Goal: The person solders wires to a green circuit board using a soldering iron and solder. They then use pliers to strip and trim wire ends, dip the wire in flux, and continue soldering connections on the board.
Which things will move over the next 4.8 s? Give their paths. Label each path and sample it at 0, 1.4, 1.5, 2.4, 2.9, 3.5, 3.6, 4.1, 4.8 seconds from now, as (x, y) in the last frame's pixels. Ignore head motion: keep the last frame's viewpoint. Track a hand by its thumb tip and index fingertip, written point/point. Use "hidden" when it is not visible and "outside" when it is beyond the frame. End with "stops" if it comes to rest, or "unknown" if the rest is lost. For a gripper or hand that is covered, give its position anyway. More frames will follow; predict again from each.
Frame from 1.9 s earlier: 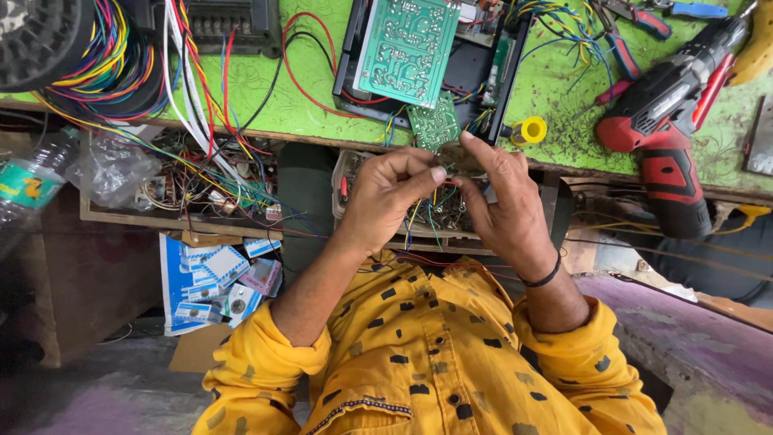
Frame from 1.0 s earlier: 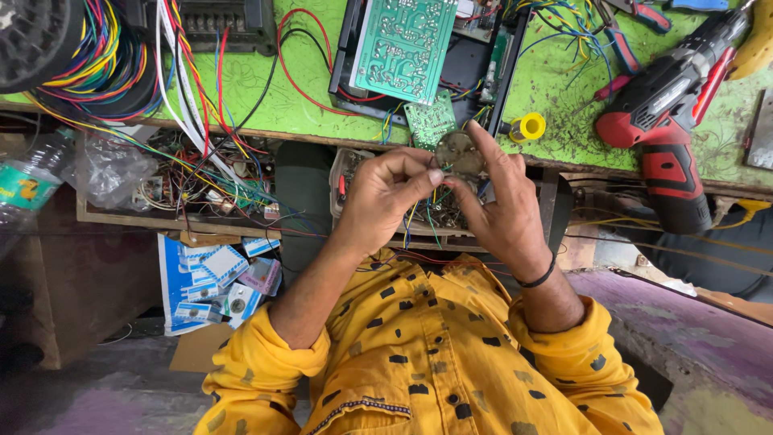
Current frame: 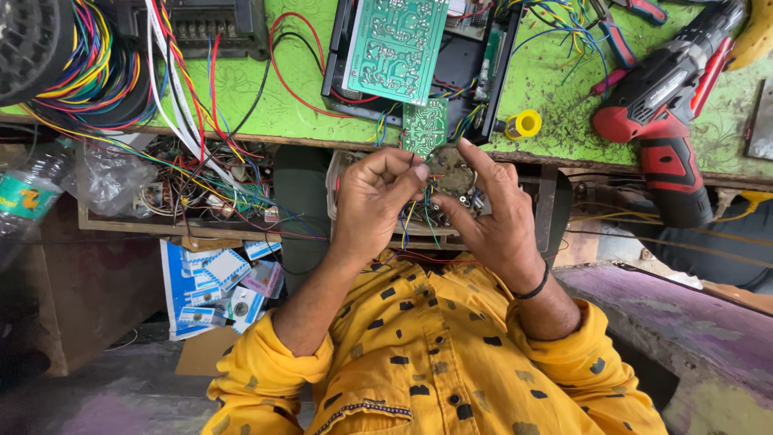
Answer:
round metal flux tin: (449, 170) (548, 74) stops
blue-handled soldering iron: hidden hidden hidden outside (584, 87) (574, 98) (576, 99) (604, 123) (651, 217)
yellow solder spool: (524, 123) (524, 123) (524, 123) (524, 123) (522, 121) (514, 130) (511, 131) (520, 125) (520, 125)
thin red, black and green wires: (413, 160) (392, 121) (394, 122) (377, 129) (389, 121) (382, 124) (380, 124) (380, 126) (370, 129)
left hand: (420, 170)/(418, 181) (395, 131)/(394, 140) (396, 137)/(394, 145) (370, 146)/(368, 146) (391, 146)/(388, 150) (382, 141)/(380, 147) (378, 139)/(377, 145) (379, 141)/(377, 146) (362, 138)/(357, 142)
right hand: (434, 203)/(465, 141) (612, 124)/(633, 108) (756, 231)/(768, 225) (693, 293)/(733, 297) (509, 128)/(527, 99) (518, 150)/(513, 116) (518, 148)/(514, 114) (554, 154)/(558, 130) (712, 231)/(699, 228)

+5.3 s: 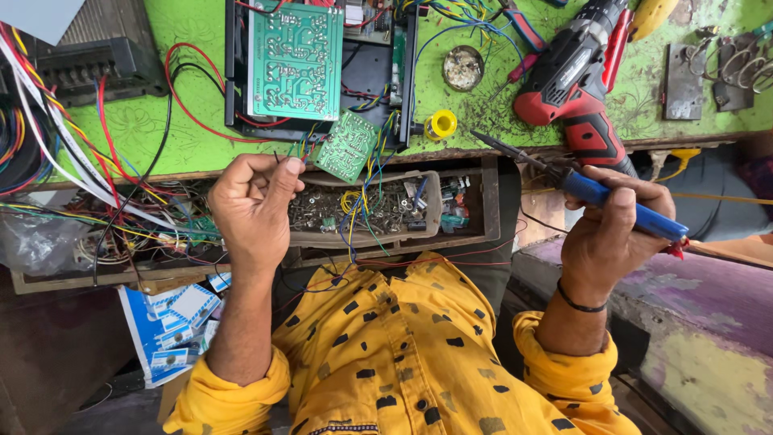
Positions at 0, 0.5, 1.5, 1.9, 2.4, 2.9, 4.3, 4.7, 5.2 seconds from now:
blue-handled soldering iron: (577, 184) (575, 183) (520, 186) (474, 161) (473, 161) (488, 158) (483, 175) (474, 175) (469, 172)
thin red, black and green wires: (298, 149) (300, 150) (336, 139) stops
left hand: (292, 164)/(288, 170) (295, 165)/(291, 171) (340, 148)/(329, 163) (346, 148)/(332, 165) (347, 150)/(330, 166) (349, 151)/(329, 165) (352, 152)/(331, 161) stops
right hand: (631, 192)/(620, 187) (628, 191)/(617, 186) (602, 202)/(595, 191) (508, 165)/(534, 152) (513, 167)/(536, 160) (532, 171)/(552, 159) (524, 184)/(541, 175) (512, 185)/(526, 175) (506, 181)/(525, 174)

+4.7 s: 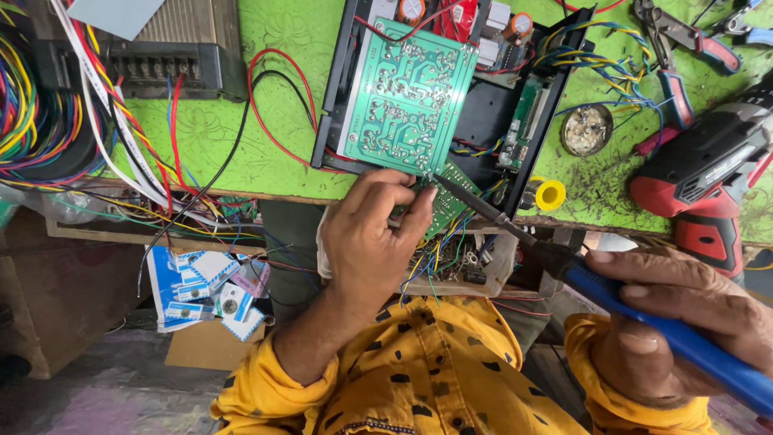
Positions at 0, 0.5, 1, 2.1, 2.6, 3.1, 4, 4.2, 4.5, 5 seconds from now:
blue-handled soldering iron: (576, 273) (572, 271) (580, 271) (696, 322) (667, 300) (663, 297) (692, 300) (661, 307) (576, 286) (573, 274)
thin red, black and green wires: (425, 181) (423, 183) (423, 182) (432, 190) (442, 195) (443, 196) (447, 194) (443, 191) (439, 184) (436, 181)
left hand: (432, 194)/(407, 201) (433, 196)/(410, 201) (432, 193)/(407, 201) (408, 196)/(389, 180) (403, 200)/(408, 182) (411, 203)/(412, 184) (423, 194)/(419, 181) (424, 190)/(414, 182) stops
right hand: (630, 316)/(638, 291) (627, 312)/(639, 292) (643, 318)/(650, 296) outside/(754, 353) (737, 347)/(735, 332) (735, 347)/(736, 330) (772, 356)/(734, 324) (718, 329)/(702, 339) (634, 337)/(632, 314) (625, 310)/(621, 291)

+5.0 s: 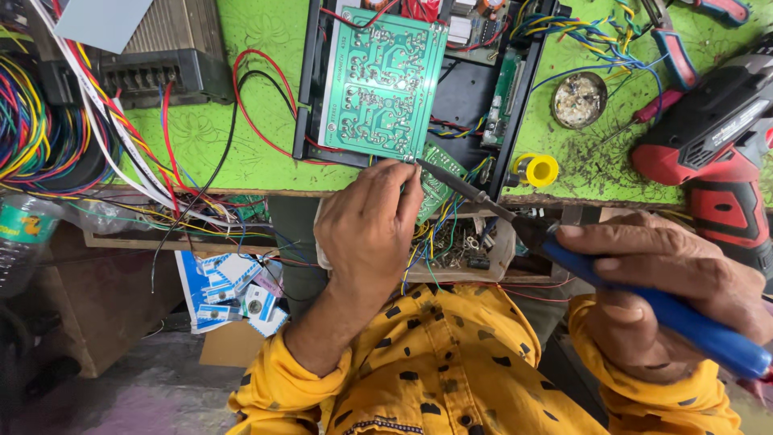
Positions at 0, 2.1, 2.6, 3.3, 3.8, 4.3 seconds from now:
small green circuit board: (440, 182) (440, 182) (440, 182) (463, 297) (474, 282) (472, 293)
blue-handled soldering iron: (562, 248) outside hidden hidden hidden hidden
thin red, black and green wires: (411, 162) (404, 213) (404, 213) (404, 213) (413, 206) (410, 201)
left hand: (417, 174)/(406, 168) (310, 192)/(301, 180) (364, 231)/(350, 208) (438, 296)/(431, 252) (436, 226)/(445, 226) (432, 231)/(443, 231)
right hand: (613, 280)/(615, 263) outside unknown

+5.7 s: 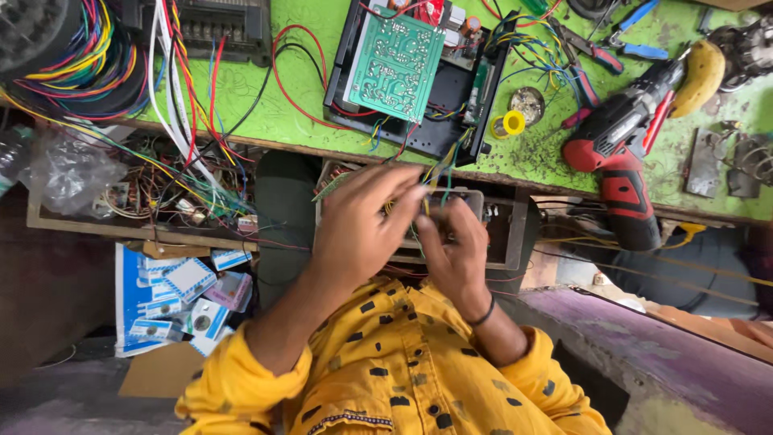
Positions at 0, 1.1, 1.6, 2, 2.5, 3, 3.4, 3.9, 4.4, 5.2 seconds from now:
yellow solder spool: (511, 123) (496, 102) (496, 111) (496, 118) (495, 125) (504, 124) (512, 122) stops
thin yellow, blue and green wires: (432, 187) (470, 120) (474, 119) (477, 119) (479, 121) (483, 133) (486, 136) (496, 139) (505, 140) (507, 151)
left hand: (415, 191)/(408, 167) (468, 124)/(472, 97) (465, 117)/(471, 109) (480, 120)/(485, 104) (485, 114)/(485, 104) (474, 128)/(491, 108) (486, 125)/(498, 117) (491, 137)/(501, 128) (496, 139)/(506, 130) (498, 147)/(505, 137)
right hand: (421, 217)/(427, 213) (477, 113)/(486, 104) (487, 137)/(466, 122) (485, 119)/(504, 124) (499, 128)/(502, 121) (494, 119)/(498, 138) (500, 138)/(514, 127) (509, 153)/(519, 137) (515, 151)/(531, 137) (541, 180)/(541, 156)

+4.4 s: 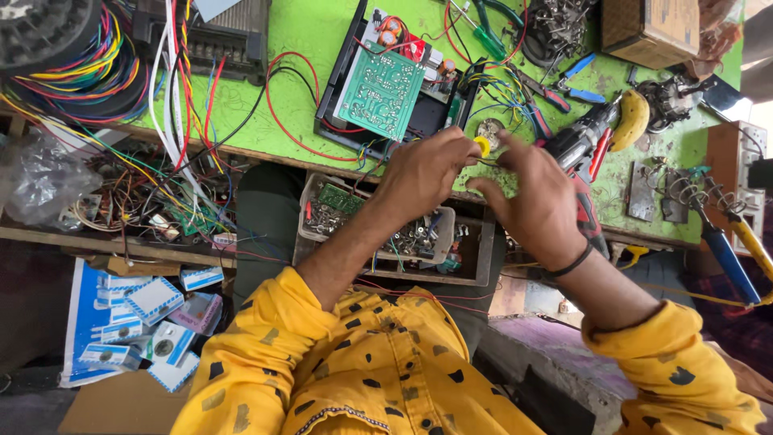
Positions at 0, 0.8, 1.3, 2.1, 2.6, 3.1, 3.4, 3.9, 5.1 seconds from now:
thin yellow, blue and green wires: (473, 157) (472, 165) (477, 178) (483, 177) (472, 186) (458, 187) (432, 204) (426, 202) (425, 199)
left hand: (466, 160)/(474, 153) (467, 167)/(474, 158) (462, 178)/(470, 172) (475, 179)/(474, 173) (468, 189)/(473, 180) (438, 188)/(455, 177) (418, 202)/(433, 189) (409, 210)/(423, 197) (408, 218)/(425, 204)
right hand: (482, 170)/(495, 159) (504, 193)/(504, 172) (484, 183)/(487, 178) (492, 191)/(494, 172) (483, 201)/(489, 198) (464, 197)/(463, 197) (432, 218)/(441, 213) (434, 219)/(443, 206) (437, 226)/(446, 206)

